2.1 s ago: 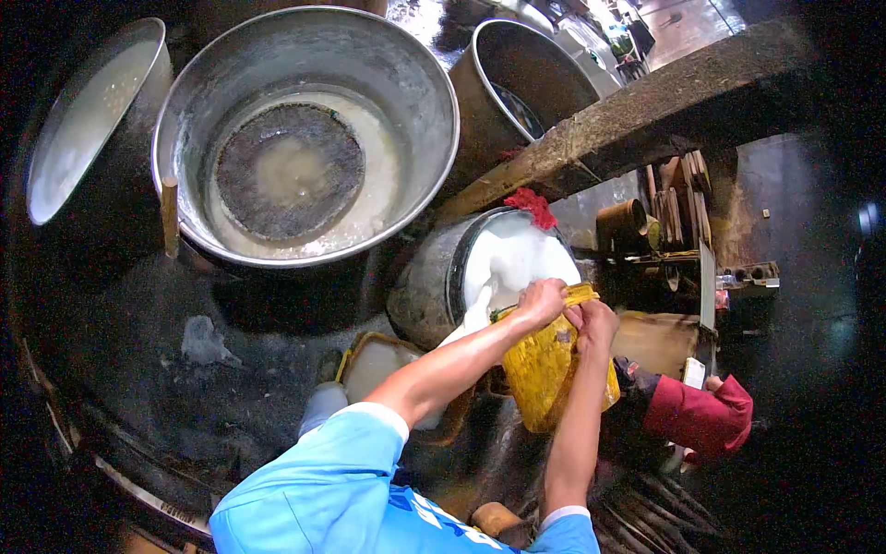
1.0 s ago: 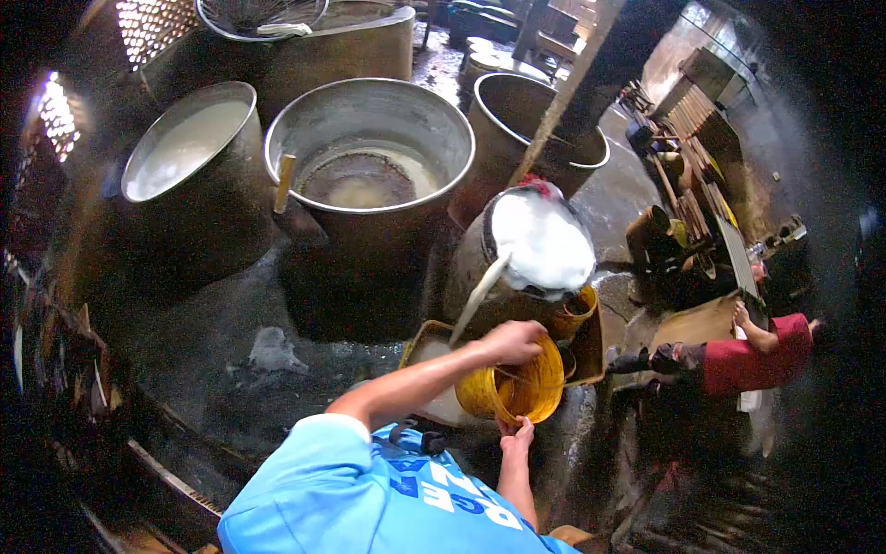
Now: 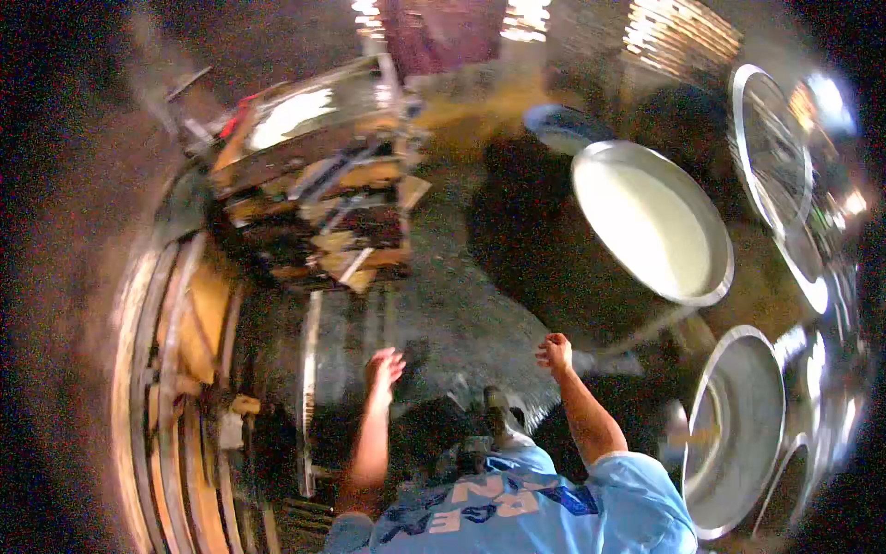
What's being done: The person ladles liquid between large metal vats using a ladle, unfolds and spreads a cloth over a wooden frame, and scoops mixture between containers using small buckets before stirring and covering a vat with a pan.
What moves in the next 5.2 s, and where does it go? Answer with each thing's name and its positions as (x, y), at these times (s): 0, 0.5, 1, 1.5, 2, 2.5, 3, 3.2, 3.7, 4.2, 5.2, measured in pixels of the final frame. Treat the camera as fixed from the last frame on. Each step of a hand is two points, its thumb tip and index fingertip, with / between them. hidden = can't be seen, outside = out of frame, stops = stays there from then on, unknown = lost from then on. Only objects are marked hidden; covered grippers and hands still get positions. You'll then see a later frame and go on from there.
square wooden mold frame with grid: (307, 122) (310, 107) (320, 119) (343, 195) (371, 336) (374, 374) (383, 376) stops
white cloth: (293, 116) (293, 116) (293, 116) (293, 116) (293, 116) (293, 116) (293, 116) (320, 382) (455, 256) (491, 185) (680, 477)
left hand: (389, 355)/(391, 351) (382, 108)/(384, 118) (309, 195)/(304, 193) (312, 301)/(296, 304) (366, 432)/(371, 439) (373, 448)/(379, 453) (373, 443)/(376, 452) (381, 430)/(381, 442) (454, 290)/(434, 300) (577, 219)/(568, 210) unknown
right hand: (545, 343)/(546, 339) (501, 274)/(499, 275) (475, 86)/(462, 102) (410, 70)/(410, 81) (366, 203)/(373, 204) (380, 295)/(385, 291) (376, 345)/(377, 341) (368, 375)/(367, 370) (469, 199)/(450, 197) outside (610, 316)/(584, 316)

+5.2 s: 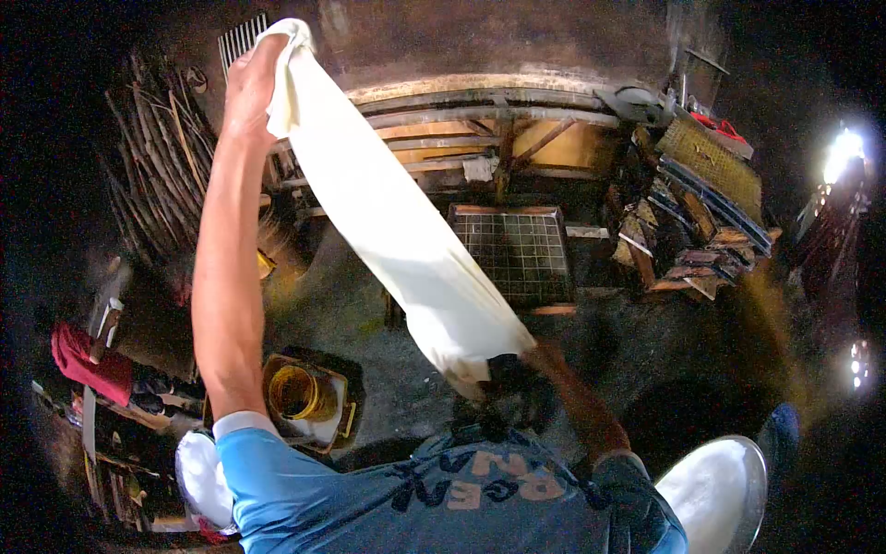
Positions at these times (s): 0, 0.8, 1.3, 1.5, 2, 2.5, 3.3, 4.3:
white cloth: (395, 229) (457, 294) (516, 326) (511, 314) (523, 244) (507, 233) (491, 277) (489, 291)
left hand: (268, 35)/(291, 37) (253, 223)/(269, 208) (285, 275)/(295, 285) (301, 254)/(321, 250) (359, 140)/(374, 139) (407, 125)/(410, 133) (419, 182)/(418, 190) (394, 308)/(392, 313)
right hand: (524, 361)/(529, 346) (687, 254)/(695, 226) (735, 241)/(735, 252) (745, 222)/(735, 217) (700, 142)/(698, 135) (627, 142)/(627, 142) (569, 180)/(573, 182) (618, 353)/(617, 356)

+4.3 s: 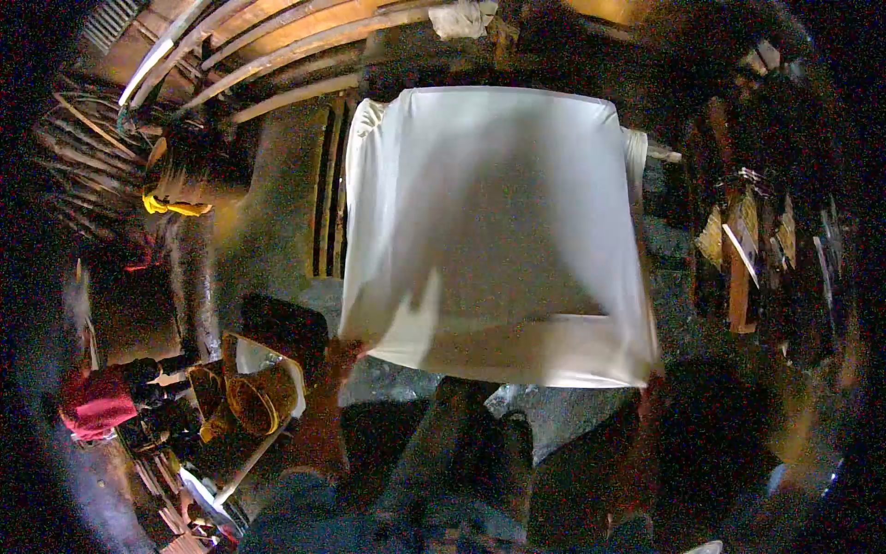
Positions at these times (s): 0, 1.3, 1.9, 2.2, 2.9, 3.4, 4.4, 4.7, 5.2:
white cloth: (498, 238) (498, 173) stops
metal ladle with wooden handle: hidden (362, 512) (362, 512) (356, 514) (382, 524) (383, 490) outside outside (583, 550)
left hand: (354, 337)/(355, 329) (371, 335)/(372, 333) (401, 512)/(410, 508) (393, 476)/(397, 474) (380, 492)/(385, 486) (351, 463)/(354, 452) (485, 458)/(489, 453) (523, 377)/(519, 370) (515, 355)/(506, 352)
right hand: (660, 382)/(656, 374) outside outside (348, 539)/(349, 538) (342, 515)/(342, 514) (344, 487)/(343, 484) outside outside (570, 542)/(566, 544)

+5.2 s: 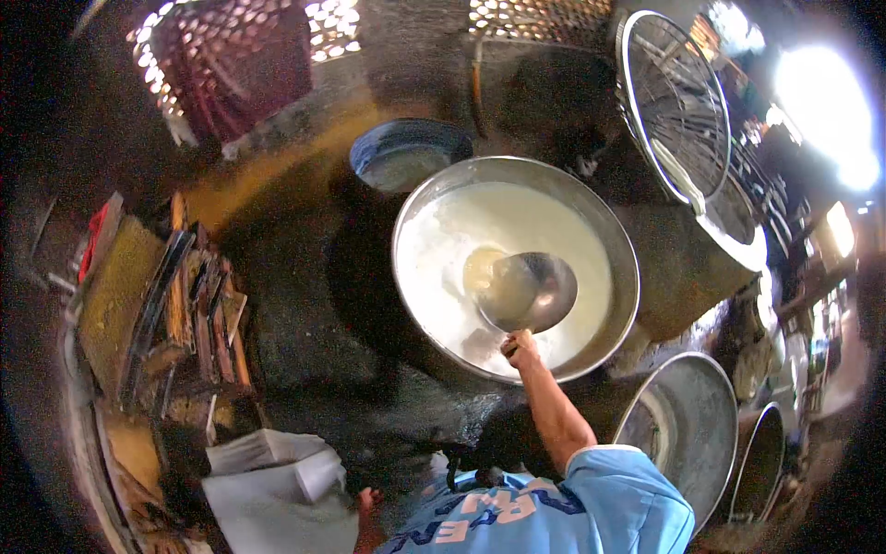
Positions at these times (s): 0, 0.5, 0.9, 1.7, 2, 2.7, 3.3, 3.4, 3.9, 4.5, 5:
metal ladle with wooden handle: (526, 294) (691, 336) (646, 463) (654, 422) (699, 377) (505, 303) (684, 328) (687, 375) (641, 473) (617, 439) (680, 357)
left hand: (372, 482)/(377, 484) (445, 412)/(446, 413) (525, 455)/(522, 452) (483, 471)/(479, 470) (466, 451)/(465, 450) (416, 463)/(419, 465) (442, 447)/(443, 450) (461, 445)/(460, 448) (521, 462)/(514, 466) (496, 472)/(489, 475) (426, 477)/(429, 479)
right hand: (512, 332)/(518, 332) (668, 400)/(674, 401) (637, 496)/(640, 497) (637, 452)/(638, 455) (671, 423)/(672, 426) (493, 338)/(495, 341) (666, 398)/(668, 401) (667, 429)/(668, 431) (638, 501)/(636, 504) (608, 462)/(607, 465) (646, 411)/(647, 413)

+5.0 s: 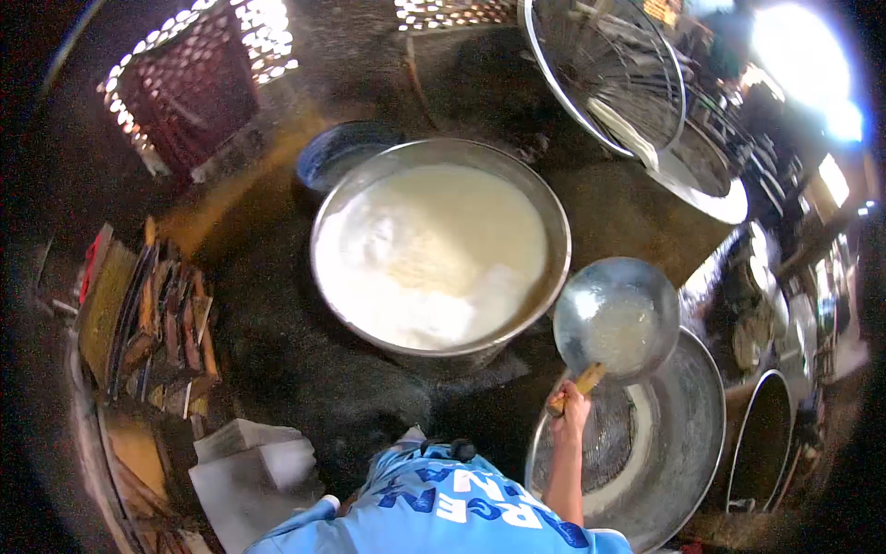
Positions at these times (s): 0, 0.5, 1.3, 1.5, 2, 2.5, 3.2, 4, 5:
metal ladle with wooden handle: (616, 320) (430, 279) (573, 375) (531, 388) (525, 394) (532, 412) stops
round woven sieve: (598, 436) (598, 436) (598, 436) (598, 436) (598, 436) (568, 434) (594, 428) (649, 546) outside
left hand: (354, 452)/(359, 455) (314, 430)/(321, 431) (354, 380)/(359, 380) (365, 390)/(369, 390) (428, 438)/(429, 438) (443, 447)/(437, 448) (432, 457)/(430, 456) (383, 466)/(384, 468) outside
right hand: (564, 383)/(566, 385) (406, 311)/(409, 315) (595, 416)/(608, 394) (552, 407)/(551, 384) (597, 408)/(601, 399) (569, 499)/(569, 502) (599, 478)/(605, 477) outside outside

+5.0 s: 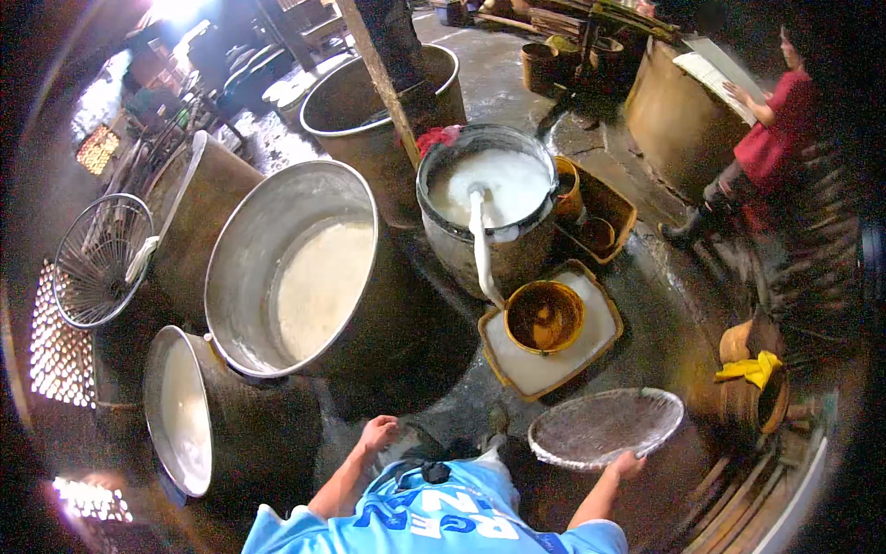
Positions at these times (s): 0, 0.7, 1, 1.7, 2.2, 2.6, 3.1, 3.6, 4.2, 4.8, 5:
round woven sieve: (606, 427) (576, 403) (562, 388) (562, 388) hidden hidden hidden hidden hidden hidden hidden
bent white siphon pipe: (482, 263) (482, 263) (482, 263) (482, 263) (480, 239) (480, 229) (482, 231) (482, 229) (486, 230) (520, 233) (520, 245)
left hand: (393, 424)/(396, 421) (368, 452)/(370, 449) (362, 448)/(365, 446) (352, 390)/(360, 390) (366, 238)/(357, 229) (380, 239)/(376, 231) (380, 235)/(375, 229) (377, 236)/(374, 229) (378, 236)/(374, 230) (379, 240)/(376, 240) (380, 239)/(377, 241)
right hand: (634, 453)/(644, 452) (583, 386)/(586, 384) (482, 368)/(482, 365) (494, 422)/(496, 419) (471, 250)/(489, 246) (466, 243)/(473, 242) (468, 243)/(475, 245) (467, 242)/(474, 244) (476, 245)/(481, 243) (527, 272)/(533, 271) (520, 286)/(529, 285)

